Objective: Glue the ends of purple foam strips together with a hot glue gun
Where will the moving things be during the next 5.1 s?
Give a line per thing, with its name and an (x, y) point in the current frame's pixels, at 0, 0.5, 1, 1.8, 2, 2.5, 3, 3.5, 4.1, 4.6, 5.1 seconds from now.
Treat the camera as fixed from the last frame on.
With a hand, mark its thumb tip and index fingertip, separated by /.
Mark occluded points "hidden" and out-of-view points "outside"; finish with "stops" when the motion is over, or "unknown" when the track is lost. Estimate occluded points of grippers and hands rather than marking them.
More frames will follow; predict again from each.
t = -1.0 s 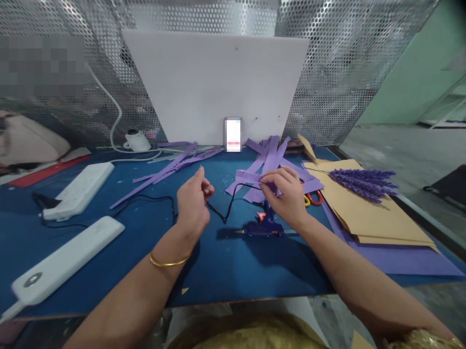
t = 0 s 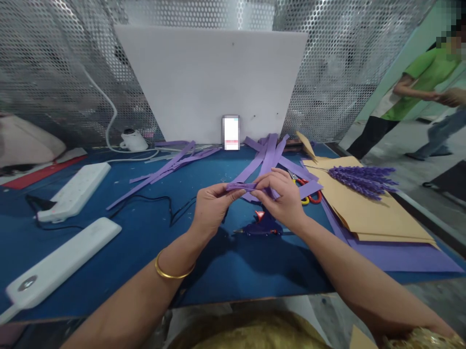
purple foam strip: (250, 186) (252, 190) (251, 189) (251, 189) (251, 190) (254, 192) (256, 194) (254, 191) (256, 188) (256, 184) (262, 177)
left hand: (247, 191)/(244, 187) (248, 191)/(246, 190) (244, 190)/(241, 189) (246, 191)/(241, 189) (246, 191)/(242, 192) (246, 191)/(243, 193) (250, 195)/(248, 196) (246, 192)/(244, 197) (240, 187)/(239, 191) (236, 182)/(235, 183) (228, 182)/(230, 187)
right hand: (252, 190)/(258, 194) (251, 191)/(252, 186) (251, 190)/(257, 195) (253, 189)/(257, 195) (251, 191)/(256, 196) (252, 193)/(254, 193) (253, 195)/(252, 188) (258, 190)/(256, 184) (260, 185)/(261, 180) (263, 183)/(263, 178) (268, 179)/(269, 170)

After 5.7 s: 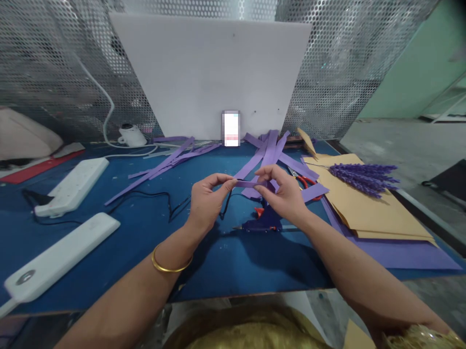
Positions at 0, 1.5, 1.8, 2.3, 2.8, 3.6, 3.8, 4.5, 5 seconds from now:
left hand: (237, 180)/(236, 181) (242, 183)/(242, 189) (244, 186)/(244, 194) (249, 192)/(248, 194) (245, 187)/(243, 193) (239, 181)/(235, 187) (237, 181)/(236, 186) (245, 190)/(247, 193) (239, 185)/(238, 189)
right hand: (258, 185)/(258, 177) (256, 188)/(254, 180) (253, 190)/(253, 182) (252, 191)/(250, 185) (258, 186)/(258, 181) (261, 182)/(262, 176) (260, 181)/(261, 176) (254, 189)/(254, 185) (258, 184)/(260, 180)

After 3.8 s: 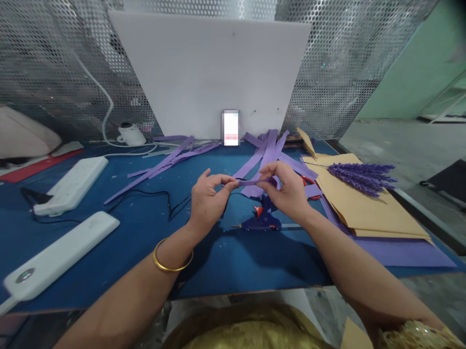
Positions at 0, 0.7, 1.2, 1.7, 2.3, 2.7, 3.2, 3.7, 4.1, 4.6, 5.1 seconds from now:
purple foam strip: (254, 182) (254, 187) (253, 184) (253, 183) (255, 189) (243, 238) (226, 238) (227, 236) (230, 236) (237, 235) (237, 231)
blue hot glue gun: (261, 222) (261, 222) (261, 222) (261, 222) (261, 222) (261, 222) (261, 222) (262, 221) (287, 181) (257, 199) (260, 200)
left hand: (237, 180)/(236, 185) (245, 189)/(247, 192) (239, 184)/(237, 188) (237, 180)/(231, 186) (226, 168)/(220, 173) (206, 155)/(204, 166) (211, 157)/(208, 170) (205, 155)/(205, 168) (209, 157)/(207, 170) (231, 174)/(229, 180) (230, 174)/(229, 180)
right hand: (260, 180)/(261, 175) (253, 188)/(253, 184) (258, 182)/(259, 179) (259, 181)/(261, 177) (252, 192)/(251, 181) (232, 226)/(249, 228) (272, 207)/(250, 207) (272, 212)/(260, 211) (272, 190)/(273, 189) (251, 208)/(254, 204) (251, 210)/(257, 207)

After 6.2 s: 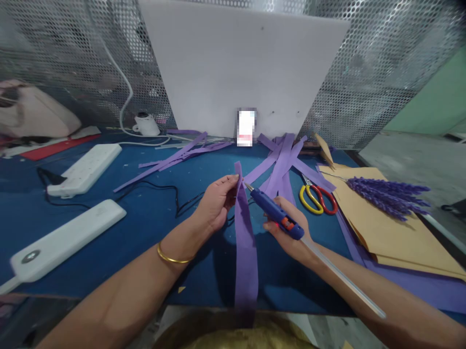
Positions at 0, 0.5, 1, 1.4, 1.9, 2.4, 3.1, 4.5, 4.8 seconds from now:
left hand: (243, 176)/(242, 181) (243, 175)/(241, 181) (244, 176)/(241, 182) (244, 176)/(241, 182) (244, 176)/(240, 181) (243, 175)/(238, 180) (242, 176)/(238, 180) (239, 171)/(234, 176) (238, 170)/(234, 175)

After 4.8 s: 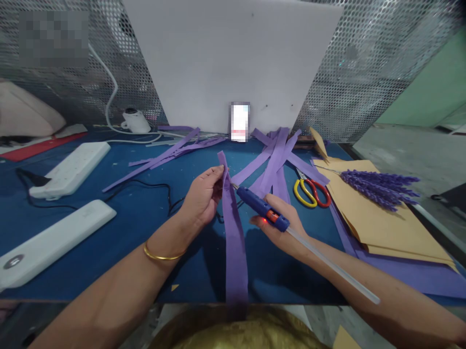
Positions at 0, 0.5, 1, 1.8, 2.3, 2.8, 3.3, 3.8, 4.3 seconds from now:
purple foam strip: (234, 232) (233, 230) (232, 230) (229, 229) (229, 229) (228, 229) (217, 226) (219, 227) (231, 222)
blue hot glue gun: (263, 208) (262, 209) (261, 210) (259, 211) (259, 211) (257, 210) (254, 211) (252, 236) (254, 232)
left hand: (229, 166)/(226, 171) (226, 164)/(224, 170) (224, 164)/(222, 168) (219, 162)/(220, 167) (219, 161)/(218, 165) (221, 160)/(218, 165) (207, 152)/(205, 156) (211, 153)/(207, 157) (208, 151)/(203, 155)
right hand: (251, 217)/(268, 219) (251, 218)/(267, 219) (250, 219)/(268, 220) (249, 221)/(266, 221) (248, 221)/(264, 221) (248, 220)/(262, 219) (250, 227)/(258, 216) (278, 223)/(257, 228) (272, 216)/(255, 220)

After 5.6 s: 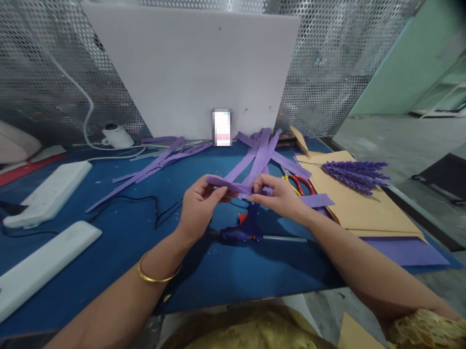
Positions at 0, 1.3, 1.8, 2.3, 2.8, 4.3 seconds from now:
left hand: (230, 187)/(229, 186) (236, 199)/(236, 200) (240, 202)/(239, 202) (238, 199)/(239, 202) (240, 201)/(241, 203) (242, 200)/(241, 203)
right hand: (247, 197)/(258, 194) (250, 192)/(252, 197) (248, 195)/(250, 200) (245, 201)/(249, 196) (245, 202)/(247, 197) (246, 200)/(245, 198)

